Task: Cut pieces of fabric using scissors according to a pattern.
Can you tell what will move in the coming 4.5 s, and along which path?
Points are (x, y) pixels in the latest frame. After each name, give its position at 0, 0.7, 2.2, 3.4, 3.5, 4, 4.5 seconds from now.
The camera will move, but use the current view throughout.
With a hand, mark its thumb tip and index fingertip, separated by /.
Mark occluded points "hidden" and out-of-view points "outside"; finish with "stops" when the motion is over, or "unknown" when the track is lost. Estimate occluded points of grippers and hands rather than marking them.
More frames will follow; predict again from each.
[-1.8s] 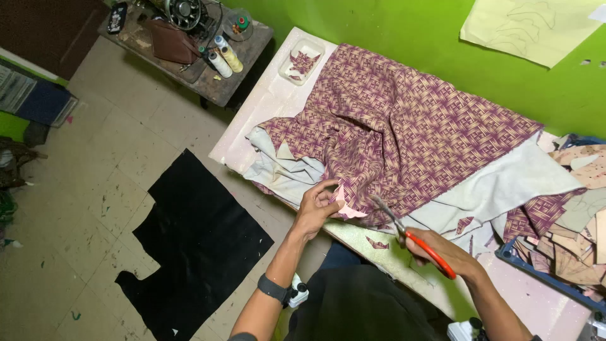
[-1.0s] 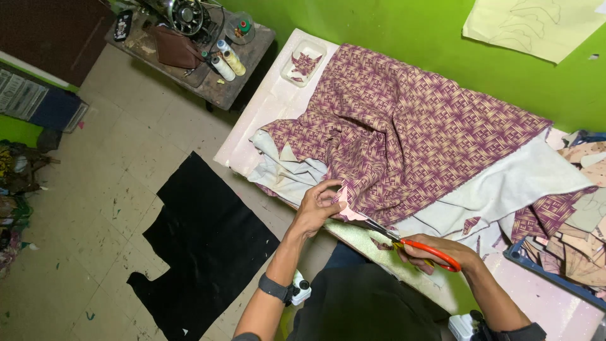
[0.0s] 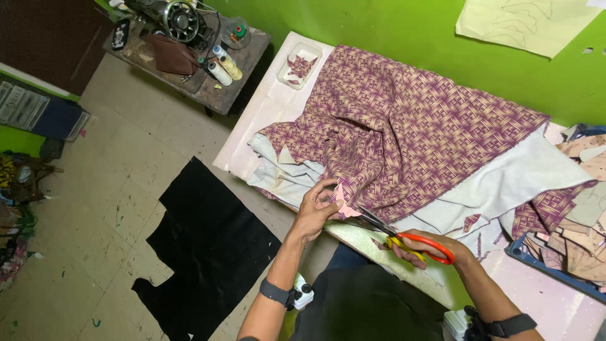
scissors with orange and yellow handles: (394, 235) (390, 232) (380, 231) (388, 231) (394, 230) (391, 229) (386, 229)
right hand: (402, 238)/(399, 257) (399, 234)/(392, 256) (382, 235)/(387, 251) (391, 239)/(391, 248) (399, 235)/(397, 249) (398, 236)/(394, 250) (390, 237)/(393, 250)

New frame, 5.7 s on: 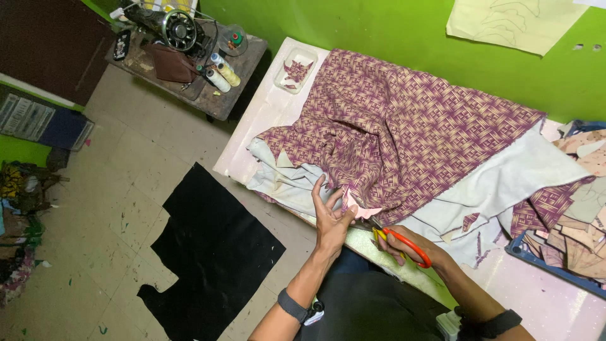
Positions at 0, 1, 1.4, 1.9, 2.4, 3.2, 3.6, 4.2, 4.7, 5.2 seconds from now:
scissors with orange and yellow handles: (382, 230) (388, 228) (397, 221) (405, 213) (399, 205) (379, 201) (376, 199) stops
small pink pattern template: (358, 208) (372, 203) (387, 198) (399, 189) (380, 178) (358, 171) stops
large purple patterned fabric: (389, 134) (384, 134) (389, 130) (394, 126) (374, 121) (365, 115) stops
left hand: (355, 208)/(322, 178) (369, 202)/(335, 171) (383, 197)/(351, 164) (396, 188)/(371, 149) (376, 173)/(362, 146) (358, 168)/(368, 157) stops
right hand: (388, 231)/(387, 250) (396, 229)/(388, 245) (402, 224)/(398, 241) (407, 215)/(404, 236) (396, 208)/(392, 227) (385, 205)/(370, 223) (384, 204)/(365, 221) stops

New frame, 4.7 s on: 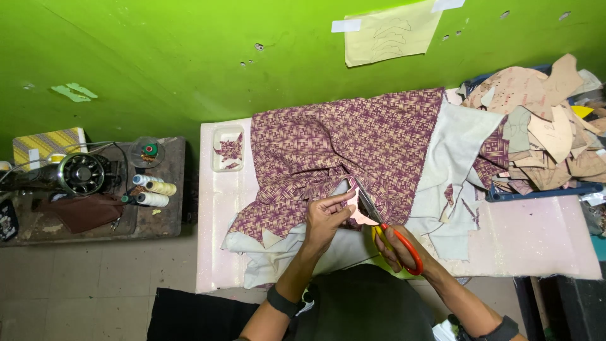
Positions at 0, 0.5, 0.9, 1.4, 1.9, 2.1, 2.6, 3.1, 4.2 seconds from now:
scissors with orange and yellow handles: (382, 225) (384, 227) (383, 229) (382, 225) (387, 231) (387, 231) (390, 235) (392, 237) (395, 232)
small pink pattern template: (356, 210) (353, 214) (353, 214) (356, 210) (342, 209) (343, 211) (339, 215) (336, 218) (319, 224)
left hand: (354, 208)/(353, 192) (351, 211)/(354, 196) (351, 211)/(355, 195) (354, 208)/(353, 192) (344, 206)/(339, 187) (345, 209)/(341, 188) (341, 210)/(336, 192) (341, 216)/(338, 190) (321, 221)/(310, 187)
right hand: (392, 227)/(385, 252) (396, 232)/(388, 251) (398, 230)/(384, 253) (391, 228)/(386, 252) (397, 234)/(393, 255) (399, 236)/(394, 255) (395, 240)/(401, 255) (404, 248)/(401, 256) (390, 245)/(399, 245)

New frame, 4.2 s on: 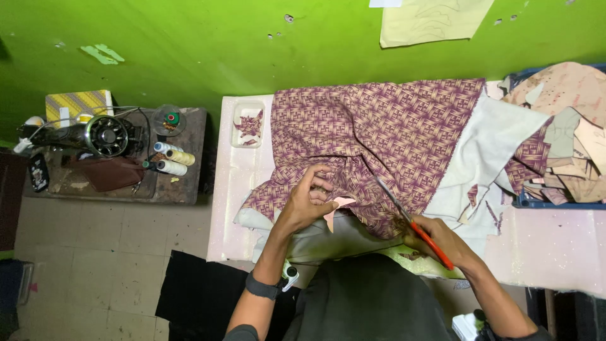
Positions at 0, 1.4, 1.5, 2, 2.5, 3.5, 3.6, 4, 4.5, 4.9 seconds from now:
scissors with orange and yellow handles: (412, 224) (370, 226) (368, 224) (368, 217) (470, 174) (571, 169) (579, 168) (542, 214) (529, 217) (526, 215)
small pink pattern template: (334, 208) (333, 206) (333, 207) (327, 213) (413, 213) (496, 174) (502, 172) (490, 163) stops
left hand: (337, 206)/(328, 170) (331, 206)/(309, 178) (331, 206)/(309, 180) (325, 213)/(300, 184) (415, 210)/(398, 170) (520, 187)/(513, 176) (529, 187)/(523, 175) (515, 173)/(508, 163) (514, 176)/(506, 165) (512, 177)/(506, 167)
right hand: (405, 237)/(414, 238) (381, 219)/(378, 254) (380, 219)/(377, 253) (371, 222)/(384, 242) (431, 199)/(452, 195) (523, 189)/(547, 189) (530, 188)/(555, 187) (535, 237)/(537, 229) (549, 241)/(517, 236) (544, 241)/(517, 237)

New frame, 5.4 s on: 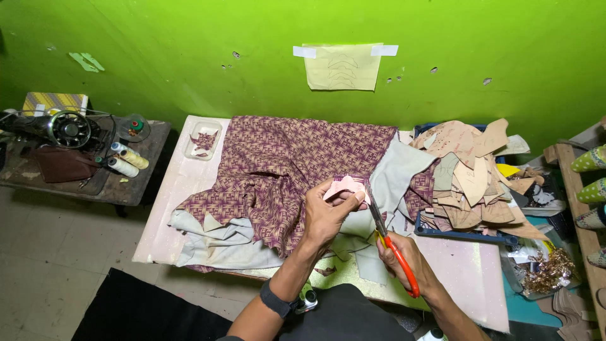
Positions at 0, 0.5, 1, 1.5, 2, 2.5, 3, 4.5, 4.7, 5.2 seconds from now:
scissors with orange and yellow handles: (384, 235) (388, 237) (386, 236) (387, 233) (391, 236) (393, 239) (395, 242) (396, 226) (391, 241) (383, 241)
small pink pattern template: (347, 185) (347, 188) (350, 190) (351, 189) (351, 191) (350, 194) (351, 200) (347, 195) (336, 184) (340, 191)
left hand: (360, 195)/(358, 189) (361, 200)/(358, 193) (363, 202)/(362, 195) (365, 200)/(364, 195) (365, 204)/(363, 199) (361, 210)/(360, 204) (359, 217)/(360, 212) (350, 200)/(349, 193) (337, 188)/(334, 182) (342, 194)/(343, 190)
right hand: (386, 251)/(388, 259) (389, 259)/(395, 260) (386, 258)/(392, 258) (388, 253)/(393, 256) (389, 256)/(397, 258) (395, 263)/(403, 259) (394, 269)/(407, 261) (382, 238)/(395, 229) (385, 250)/(389, 261) (381, 247)/(385, 264)

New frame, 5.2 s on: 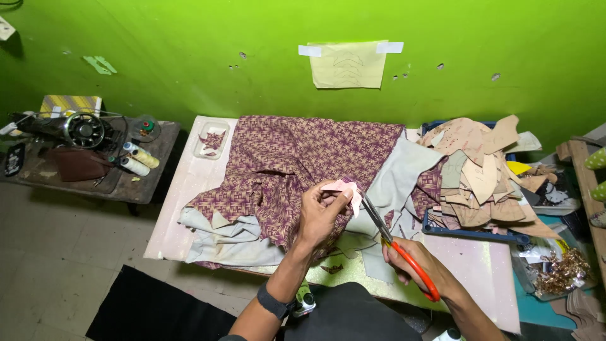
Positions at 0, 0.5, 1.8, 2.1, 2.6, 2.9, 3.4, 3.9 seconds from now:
scissors with orange and yellow handles: (389, 240) (391, 239) (393, 226) (392, 239) (389, 238) (388, 238) (385, 232) (392, 208)
small pink pattern template: (347, 189) (346, 186) (358, 196) (355, 202) (358, 203) (357, 203) (363, 201) (362, 215)
left hand: (348, 192)/(350, 188) (348, 190)/(347, 184) (362, 201)/(361, 195) (356, 207)/(353, 208) (359, 211)/(358, 209) (357, 211)/(355, 209) (365, 209)/(359, 211) (360, 224)/(356, 218)
right hand: (387, 246)/(391, 263) (392, 245)/(395, 266) (393, 235)/(391, 252) (391, 249)/(399, 260) (391, 250)/(397, 261) (390, 250)/(396, 261) (389, 245)/(391, 262) (375, 226)/(391, 216)

